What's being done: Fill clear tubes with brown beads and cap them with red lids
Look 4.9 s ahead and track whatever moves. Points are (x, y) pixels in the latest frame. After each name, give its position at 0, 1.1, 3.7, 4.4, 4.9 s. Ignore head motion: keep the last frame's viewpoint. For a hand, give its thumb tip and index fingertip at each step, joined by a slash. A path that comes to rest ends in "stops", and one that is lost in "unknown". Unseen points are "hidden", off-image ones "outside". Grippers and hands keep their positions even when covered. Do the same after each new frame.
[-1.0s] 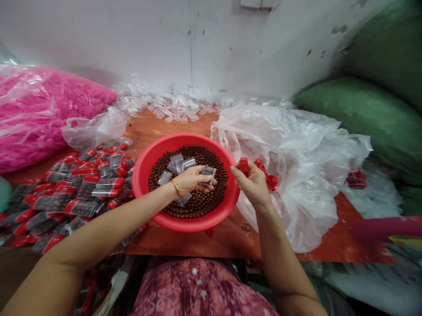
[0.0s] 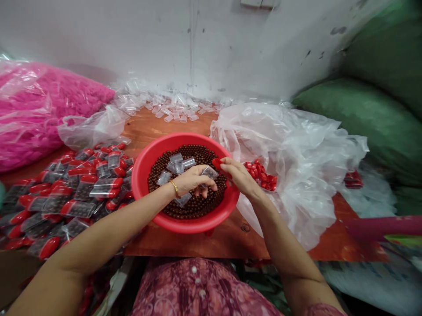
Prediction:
red lid: (217, 163) (214, 173) hidden hidden hidden
clear plastic tube: hidden hidden (185, 179) (197, 177) hidden
red lid: hidden hidden hidden (265, 179) (246, 189)
left hand: (214, 183)/(215, 178) (213, 187)/(213, 183) (115, 155)/(108, 143) (199, 179)/(190, 185) unknown
right hand: (220, 165)/(220, 169) (219, 176)/(210, 166) (254, 178)/(259, 179) (258, 179)/(257, 173) (244, 188)/(245, 187)

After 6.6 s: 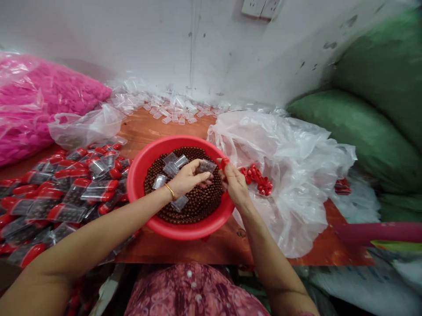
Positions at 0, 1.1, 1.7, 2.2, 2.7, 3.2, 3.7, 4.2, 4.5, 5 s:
clear plastic tube: (206, 167) (205, 178) (207, 195) hidden hidden hidden hidden hidden hidden hidden
red lid: hidden (213, 174) (214, 194) hidden hidden hidden hidden hidden hidden hidden
clear plastic tube: (179, 202) (179, 202) (179, 202) (179, 202) (181, 202) (188, 192) (187, 189) (202, 167) (203, 164) (211, 180)
red lid: hidden hidden hidden hidden (256, 172) (234, 177) (221, 176) (223, 177) (227, 175) (223, 167)
left hand: (215, 174)/(210, 168) (216, 187)/(211, 184) (207, 204)/(207, 199) unknown

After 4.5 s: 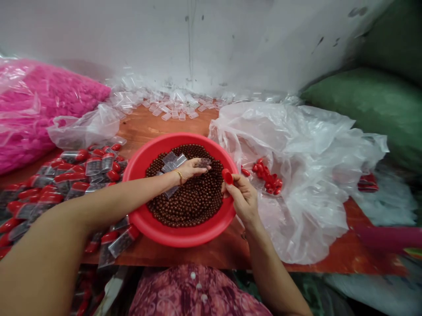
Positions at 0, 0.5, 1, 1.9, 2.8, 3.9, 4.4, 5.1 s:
clear plastic tube: (203, 163) (210, 182) (204, 184) (204, 200) hidden hidden hidden hidden
red lid: (228, 176) (222, 168) (211, 183) (210, 201) hidden hidden hidden hidden
clear plastic tube: (169, 191) (169, 191) (169, 191) (169, 191) (169, 189) (200, 161) (204, 174) (201, 167)
red lid: hidden hidden hidden hidden hidden (234, 174) (232, 168) (221, 165)
left hand: (211, 172)/(209, 165) (218, 197)/(217, 185) (211, 193)/(204, 191) (207, 208)/(206, 202) (161, 184)/(165, 186) (206, 166)/(203, 162) (208, 176)/(209, 173) (208, 177)/(207, 173)
right hand: (226, 183)/(224, 184) (227, 179)/(217, 165) (218, 193)/(209, 176) (210, 173)/(197, 156) unknown

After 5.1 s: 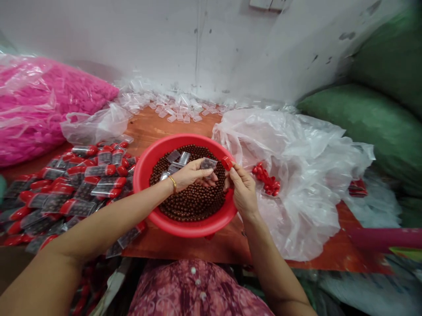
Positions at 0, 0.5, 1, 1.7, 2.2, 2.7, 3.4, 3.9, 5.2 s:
clear plastic tube: (208, 165) (211, 175) (212, 180) (215, 194) (213, 191) (100, 160) hidden hidden hidden
red lid: (227, 163) (218, 168) (219, 175) (227, 193) (224, 190) (111, 155) hidden hidden hidden
clear plastic tube: (165, 176) (165, 176) (165, 176) (165, 176) (165, 176) (165, 176) (168, 176) (196, 188) (206, 169)
left hand: (216, 172)/(213, 170) (223, 184)/(216, 180) (224, 190)/(215, 186) (224, 209)/(215, 201) (221, 198)/(214, 194) (109, 161)/(96, 154) (174, 176)/(161, 176) (199, 190)/(196, 192) (216, 180)/(210, 174)
right hand: (230, 169)/(224, 165) (225, 175)/(217, 164) (227, 186)/(219, 169) (236, 164)/(218, 164) (241, 159)/(215, 155) unknown

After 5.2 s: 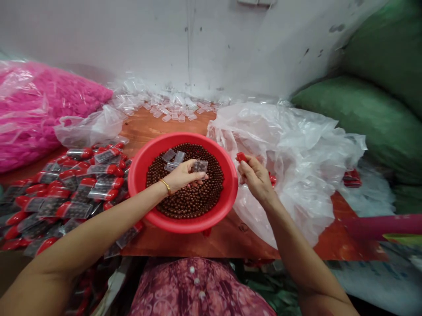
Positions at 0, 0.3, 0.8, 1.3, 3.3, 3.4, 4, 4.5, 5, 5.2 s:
clear plastic tube: (200, 166) (202, 173) (203, 179) (208, 189) hidden hidden hidden hidden hidden hidden
red lid: (242, 158) (207, 166) (208, 176) (215, 187) hidden hidden hidden hidden hidden hidden
clear plastic tube: (171, 167) (171, 167) (171, 167) (171, 167) hidden (191, 168) (197, 161) (200, 170) (203, 169) (199, 171)
red lid: hidden hidden hidden hidden (223, 168) (225, 167) (227, 163) (214, 163) (221, 164) (210, 163)
left hand: (210, 176)/(204, 170) (211, 183)/(209, 175) (211, 188)/(204, 186) (209, 195)/(206, 191) unknown
right hand: (242, 162)/(233, 158) (212, 168)/(203, 159) (211, 181)/(203, 171) (210, 156)/(196, 152) (215, 175)/(214, 173) (217, 173)/(215, 171) (229, 161)/(217, 167) (211, 169)/(209, 165) (210, 168)/(212, 170) (214, 165)/(209, 165)

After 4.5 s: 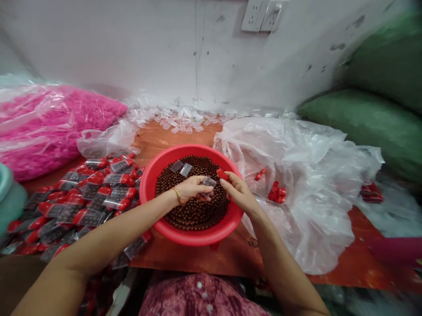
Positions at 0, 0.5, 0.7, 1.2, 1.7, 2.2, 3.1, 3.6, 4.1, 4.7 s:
clear plastic tube: (209, 182) (213, 181) (208, 182) (209, 181) (207, 181) (206, 182) (206, 183) (208, 190) (204, 184) (211, 196)
red lid: (222, 175) (229, 176) (219, 175) (222, 173) (211, 176) (210, 177) (209, 178) (214, 188) (207, 182) (218, 195)
left hand: (220, 190)/(214, 188) (220, 189)/(217, 185) (217, 192)/(215, 185) (218, 190)/(213, 186) (215, 190)/(213, 186) (212, 194)/(210, 189) (208, 196)/(207, 196) (208, 200)/(206, 199) (210, 193)/(204, 194) (213, 203)/(211, 201)
right hand: (220, 180)/(217, 177) (219, 180)/(220, 181) (222, 177)/(218, 177) (220, 180)/(217, 171) (221, 184)/(212, 172) (221, 186)/(210, 174) (217, 188)/(208, 176) (221, 196)/(211, 184) (215, 193)/(205, 178) (224, 165)/(207, 159)

